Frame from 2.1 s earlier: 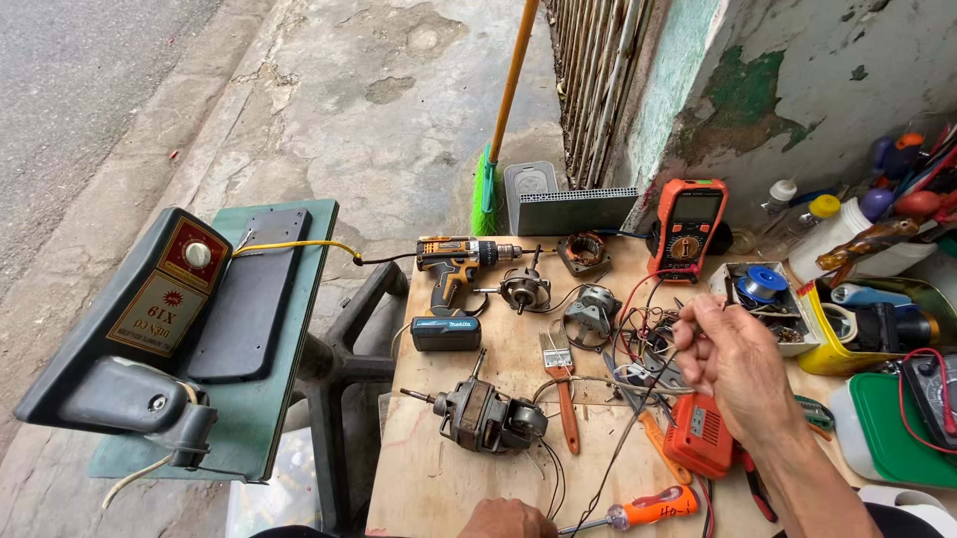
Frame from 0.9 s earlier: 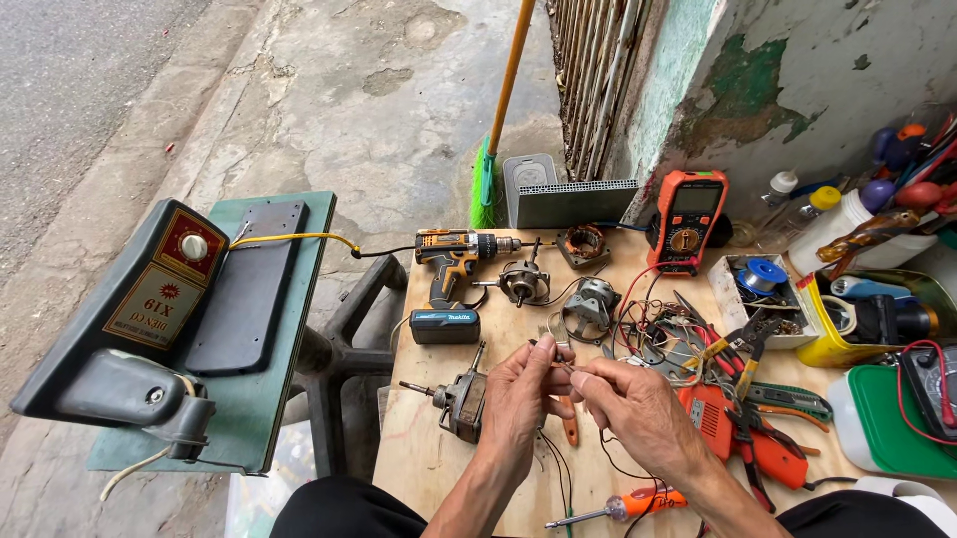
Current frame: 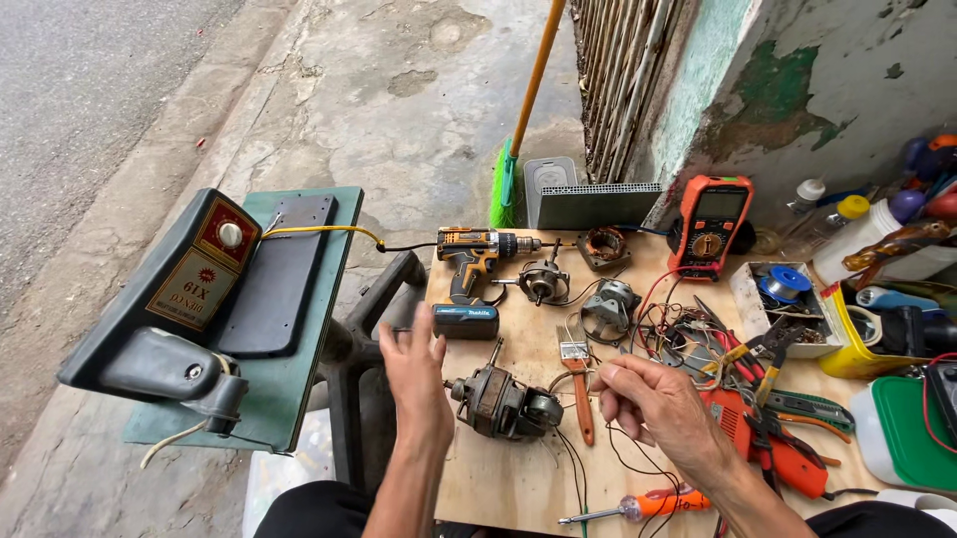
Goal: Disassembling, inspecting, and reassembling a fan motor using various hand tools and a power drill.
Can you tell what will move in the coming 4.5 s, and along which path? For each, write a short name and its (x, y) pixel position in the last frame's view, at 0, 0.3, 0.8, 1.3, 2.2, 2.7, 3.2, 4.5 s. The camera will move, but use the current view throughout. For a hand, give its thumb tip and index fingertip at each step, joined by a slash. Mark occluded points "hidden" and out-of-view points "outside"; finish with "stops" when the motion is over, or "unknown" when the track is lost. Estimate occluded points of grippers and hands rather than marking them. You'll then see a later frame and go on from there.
thin dark wire: (610, 426) (596, 425) (599, 410) (593, 331) (611, 401) stops
motor front housing with rotor shaft: (541, 279) (541, 279) (541, 279) (541, 279) (553, 271) (560, 280) (554, 251) (563, 304)
stator with copper windings: (603, 247) (603, 247) (603, 247) (603, 247) (603, 247) (607, 236) (637, 233) (597, 316)
left hand: (421, 312)/(390, 323) (546, 348)/(530, 318) (587, 352)/(596, 350) (472, 306)/(478, 297) (569, 267)/(525, 258) (583, 278)/(541, 276) (571, 242)/(546, 257) (557, 282)/(575, 291)
right hand: (607, 370)/(592, 395) (598, 364)/(580, 387) (595, 365)/(585, 390) (651, 366)/(632, 362) (615, 264)/(643, 246) (585, 247)/(628, 234) (609, 245)/(662, 224) (577, 350)/(614, 281)

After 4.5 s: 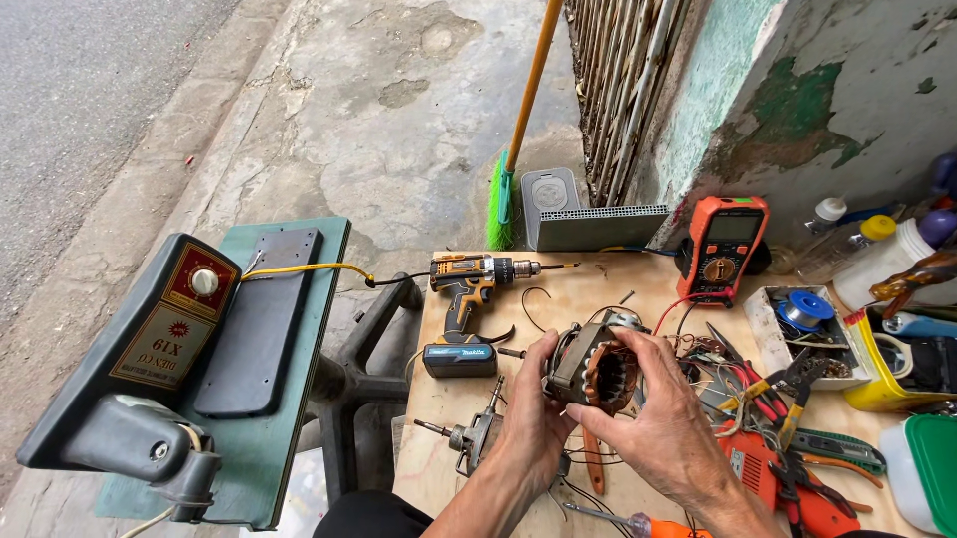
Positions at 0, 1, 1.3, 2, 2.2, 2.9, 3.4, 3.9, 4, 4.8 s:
motor front housing with rotor shaft: (559, 363) (557, 356) (557, 362) (587, 376) (583, 376) (582, 377) (570, 366) (558, 355) stops
left hand: (552, 336)/(572, 344) (558, 339)/(568, 352) (553, 338)/(571, 353) (558, 343)/(609, 350) (541, 337)/(603, 343) (545, 337)/(601, 352) (560, 347)/(580, 354) (559, 355)/(562, 355) (543, 350)/(558, 369) (533, 339)/(555, 362)
right hand: (576, 411)/(614, 332) (585, 413)/(622, 332) (586, 411)/(621, 330) (573, 413)/(620, 315) (567, 425)/(616, 323) (568, 416)/(601, 336) (591, 386)/(633, 332) (589, 387)/(583, 354) (594, 386)/(584, 355) (607, 391)/(605, 350)

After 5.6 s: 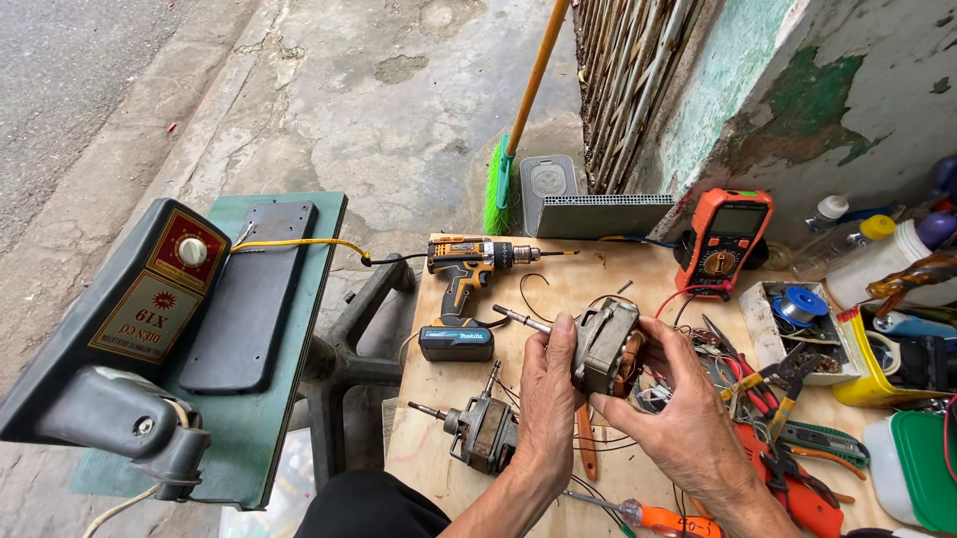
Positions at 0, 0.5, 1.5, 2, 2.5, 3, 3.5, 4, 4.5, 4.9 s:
motor front housing with rotor shaft: (571, 341) (570, 341) (563, 343) (562, 341) (563, 349) (576, 356) (561, 360) stops
left hand: (560, 319)/(574, 342) (556, 320)/(571, 339) (570, 332)/(578, 343) (571, 328)/(577, 339) (566, 326)/(572, 357) (560, 326)/(614, 331) (550, 322)/(598, 336) (553, 327)/(599, 338) (566, 339)/(586, 345) (566, 314)/(610, 334)
right hand: (599, 402)/(637, 323) (600, 407)/(638, 326) (599, 414)/(639, 328) (598, 412)/(641, 326) (593, 409)/(636, 323) (591, 396)/(635, 314) (590, 395)/(618, 335) (592, 401)/(621, 315) (599, 403)/(636, 321) (592, 406)/(631, 327)

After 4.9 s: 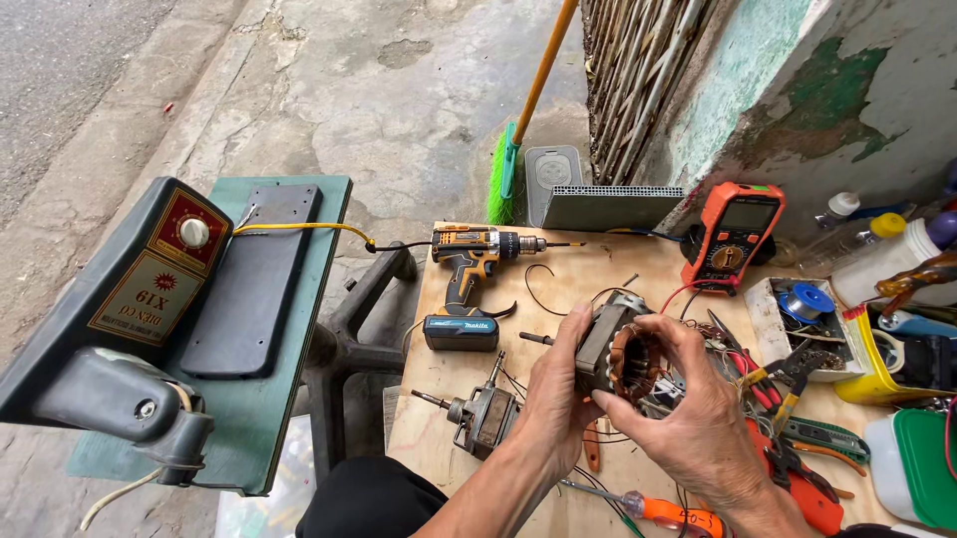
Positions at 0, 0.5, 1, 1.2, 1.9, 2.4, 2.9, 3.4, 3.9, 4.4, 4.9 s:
stator with copper windings: (618, 354) (618, 354) (620, 361) (625, 355) (629, 358) (628, 356) (629, 356) (628, 357) (630, 357) (629, 355) (637, 358)
left hand: (584, 303)/(625, 324) (586, 305)/(610, 330) (589, 314)/(611, 333) (587, 308)/(609, 334) (583, 319)/(587, 340) (597, 323)/(593, 332) (601, 328)/(593, 337) (596, 327)/(586, 343) (603, 329)/(590, 339) (605, 332)/(582, 331) (612, 334)/(591, 330)
right hand: (605, 396)/(647, 318) (607, 398)/(647, 325) (594, 404)/(637, 307) (596, 399)/(645, 307) (624, 359)/(635, 326) (632, 352)/(640, 330) (625, 349)/(639, 355) (626, 354)/(632, 331) (629, 351)/(621, 339) (635, 349)/(618, 333) (637, 355)/(620, 331)

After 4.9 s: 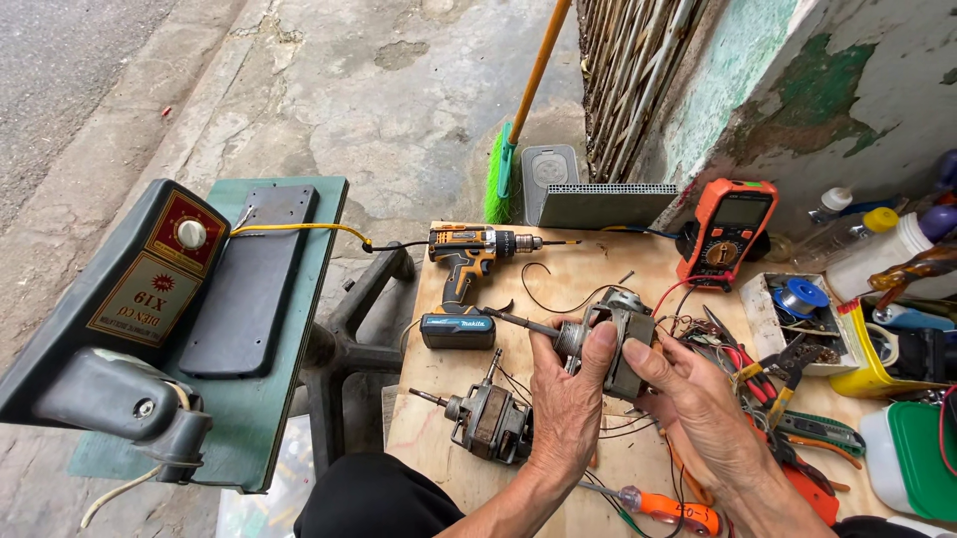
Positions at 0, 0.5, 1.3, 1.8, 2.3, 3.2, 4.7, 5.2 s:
motor front housing with rotor shaft: (580, 342) (582, 340) (566, 344) (518, 306) (509, 315) (510, 323) stops
stator with copper windings: (630, 354) (630, 354) (597, 349) (523, 303) (512, 314) (514, 320) (543, 326) (542, 325)
motor rear housing with gearbox: (622, 300) (622, 300) (622, 300) (622, 300) (622, 300) (670, 269) (669, 294) (637, 293)
left hand: (604, 330)/(584, 327) (608, 326)/(587, 325) (578, 304)/(616, 326) (474, 261)/(519, 282) (462, 277)/(503, 285) (465, 284)/(505, 291) (499, 287)/(530, 294) (497, 290)/(529, 296)
right hand: (629, 351)/(613, 328) (625, 355)/(619, 324) (627, 362)/(621, 321) (660, 305)/(664, 288) (649, 369)/(642, 385) (658, 300)/(702, 251) (716, 307)/(676, 278) (678, 303)/(651, 296)

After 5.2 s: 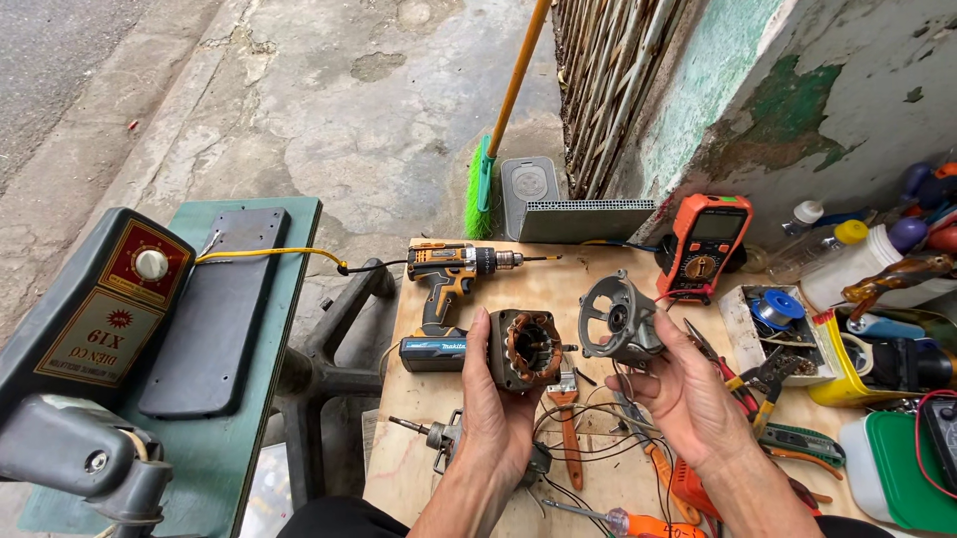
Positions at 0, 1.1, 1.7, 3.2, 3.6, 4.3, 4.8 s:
stator with copper windings: (526, 348) (525, 342) (523, 346) (531, 353) (533, 355) (546, 348) (546, 349)
motor rear housing with gearbox: (622, 320) (594, 338) (579, 341) (586, 356) (589, 358) (598, 354) (602, 356)
left hand: (480, 315)/(513, 318) (483, 316)/(493, 319) (491, 322)/(498, 325) (508, 328)/(503, 327) (512, 324)/(500, 330) (525, 330)/(513, 337) (526, 326)/(511, 329)
right hand: (662, 321)/(634, 314) (619, 335)/(612, 324) (591, 343)/(609, 324) (605, 364)/(617, 343) (607, 368)/(620, 346) (618, 357)/(606, 345) (622, 354)/(601, 352)

